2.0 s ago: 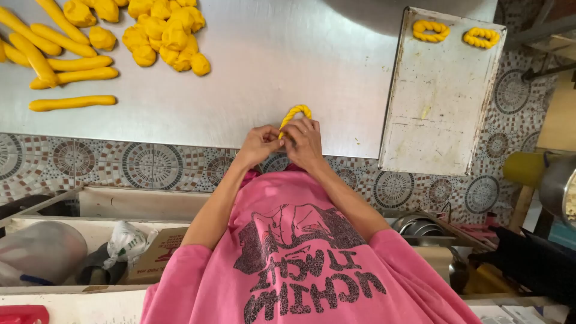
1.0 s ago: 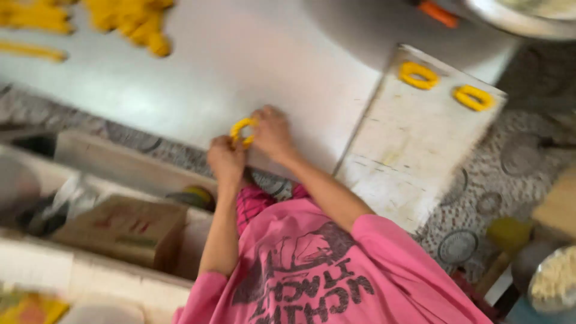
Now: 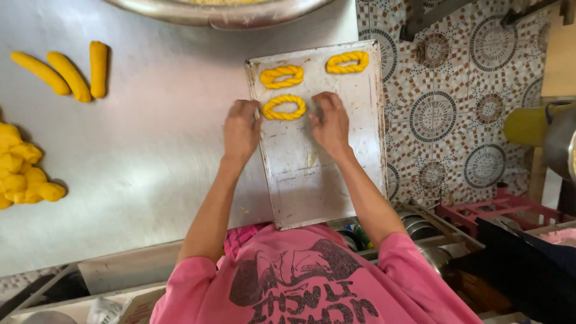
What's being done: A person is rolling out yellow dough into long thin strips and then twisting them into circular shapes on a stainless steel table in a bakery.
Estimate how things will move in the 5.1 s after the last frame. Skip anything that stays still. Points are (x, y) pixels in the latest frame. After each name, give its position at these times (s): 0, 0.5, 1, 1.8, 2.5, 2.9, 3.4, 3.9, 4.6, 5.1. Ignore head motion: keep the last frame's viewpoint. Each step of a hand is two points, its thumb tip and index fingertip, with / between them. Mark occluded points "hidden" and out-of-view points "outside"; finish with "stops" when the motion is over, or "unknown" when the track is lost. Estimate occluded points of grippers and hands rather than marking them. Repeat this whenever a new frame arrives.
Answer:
left hand: (259, 121)/(259, 106) (269, 121)/(274, 109) (271, 110)/(270, 107) (269, 76)/(260, 70) (282, 105)/(284, 98) (331, 88)/(342, 64) (266, 89)/(274, 83) (276, 115)/(274, 114) (269, 85)/(272, 83) (271, 112)/(265, 105)
right hand: (311, 116)/(313, 100) (308, 116)/(300, 110) (303, 108)/(305, 104) (299, 71)/(302, 64) (313, 99)/(318, 92) (343, 91)/(359, 59) (300, 94)/(291, 88) (295, 117)/(291, 117) (298, 96)/(297, 92) (305, 105)/(309, 98)

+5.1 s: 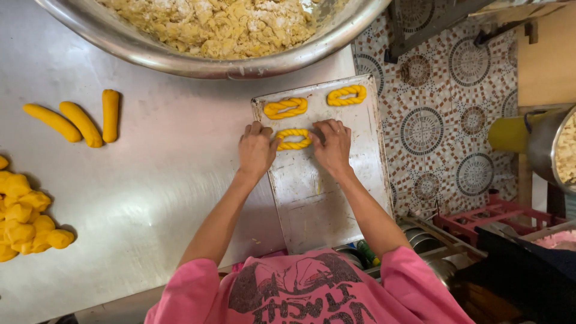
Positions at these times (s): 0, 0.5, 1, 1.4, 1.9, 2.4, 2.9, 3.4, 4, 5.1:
left hand: (278, 142)/(271, 136) (282, 143)/(276, 129) (256, 155)/(255, 146) (279, 147)/(272, 143) (270, 113)/(263, 107) (261, 128)/(263, 120) (270, 121)/(274, 114) (268, 123)/(273, 118) (335, 103)/(330, 98) (101, 121)/(98, 119)
right hand: (311, 134)/(314, 128) (305, 142)/(308, 134) (318, 151)/(321, 144) (298, 140)/(300, 133) (299, 109)/(300, 93) (307, 123)/(307, 118) (293, 110)/(297, 104) (299, 114)/(300, 109) (355, 95)/(353, 86) (341, 166)/(338, 164)

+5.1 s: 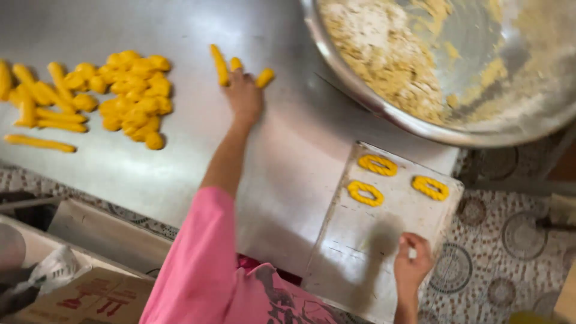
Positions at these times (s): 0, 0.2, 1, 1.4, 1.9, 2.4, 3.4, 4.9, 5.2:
long yellow dough strip: (40, 143) (40, 143) (67, 149) (188, 177) (191, 176) (191, 176) (182, 208) (191, 198) (203, 218)
short yellow dough log: (264, 79) (262, 77) (258, 81) (258, 81) (266, 85) (268, 69) (273, 70) stops
left hand: (253, 85)/(250, 82) (255, 90)/(249, 72) (62, 157)/(57, 150) (163, 167)/(170, 149) (257, 93)/(253, 82) (228, 74)/(238, 56) (187, 231)/(199, 215) (169, 182)/(161, 156) (180, 233)/(173, 205)
right hand: (406, 239)/(405, 235) (350, 227)/(350, 224) (133, 217)/(135, 207) (243, 177)/(240, 166) (276, 93)/(272, 80) (292, 87)/(291, 61) (180, 227)/(191, 209) (246, 201)/(268, 179) (210, 243)/(227, 222)

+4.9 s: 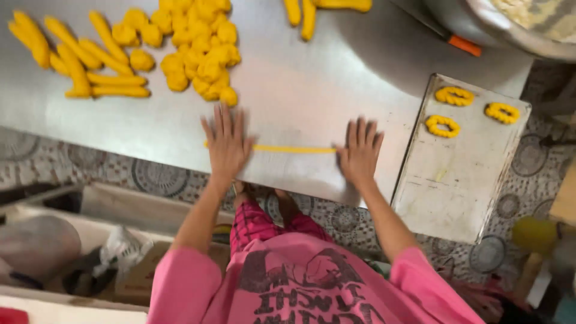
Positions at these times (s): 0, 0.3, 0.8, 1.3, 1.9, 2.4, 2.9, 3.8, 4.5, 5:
long yellow dough strip: (288, 149) (301, 168) (291, 164) (283, 131) (286, 170) (304, 156) (298, 140) (281, 151) (273, 126) (277, 144)
left hand: (255, 136)/(242, 109) (276, 186)/(268, 159) (244, 165)/(250, 160) (211, 135)/(220, 131) (298, 203)/(298, 172) (281, 169)/(282, 141) (289, 136)/(279, 107) (227, 156)/(207, 132) (196, 111)/(166, 89) (206, 144)/(187, 118)
right hand: (335, 146)/(352, 121) (300, 192)/(313, 170) (279, 185)/(289, 155) (280, 119)/(306, 89) (291, 199)/(309, 174) (343, 195)/(359, 165) (350, 143)/(368, 119) (293, 168)/(310, 138) (307, 120)/(334, 90) (304, 153)/(320, 129)

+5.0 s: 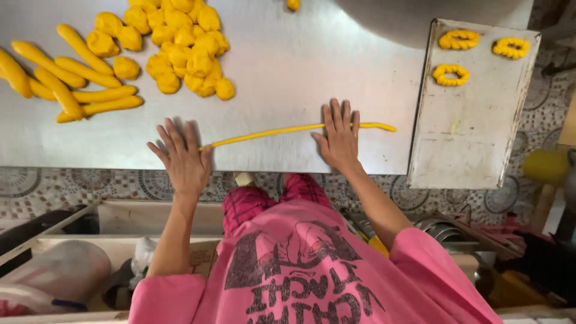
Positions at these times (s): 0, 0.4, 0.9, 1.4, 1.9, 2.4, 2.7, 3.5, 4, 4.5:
long yellow dough strip: (284, 131) (260, 112) (255, 104) (285, 118) (295, 81) (284, 120) (309, 129) outside outside outside
left hand: (213, 145)/(187, 121) (183, 106)/(144, 89) (161, 89)/(129, 69) (183, 118)/(147, 95) (175, 110)/(142, 103) (303, 129)/(305, 115) (266, 149)/(275, 127) outside unknown
right hand: (312, 134)/(324, 105) (233, 113)/(253, 75) (237, 81)/(250, 45) (357, 132)/(376, 106) (377, 70)/(391, 40) (395, 106)/(401, 103) (447, 100)/(456, 88) (431, 122)/(429, 125) (393, 45)/(393, 40) (399, 21)/(391, 59)

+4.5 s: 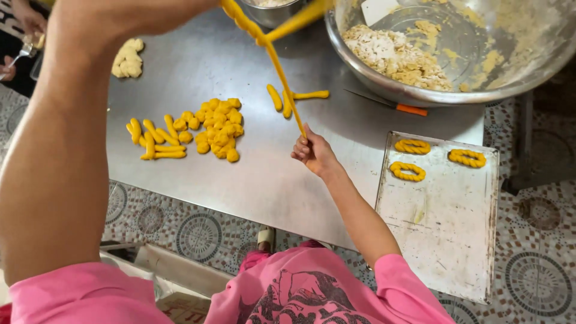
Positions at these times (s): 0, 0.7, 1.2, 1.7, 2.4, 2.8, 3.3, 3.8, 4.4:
long yellow dough strip: (267, 43) (248, 75) (262, 67) (264, 69) (274, 178) (252, 200) (261, 201) (258, 202) (256, 201)
left hand: (187, 70)/(172, 75) (150, 226)/(155, 228) unknown
right hand: (306, 122)/(306, 143) (271, 114)/(270, 109) (263, 112)/(262, 107) (290, 135)/(291, 109) (311, 191)/(313, 188) (293, 209)/(296, 199) (305, 213)/(301, 205) (292, 207)/(294, 204) (286, 211)/(301, 198)

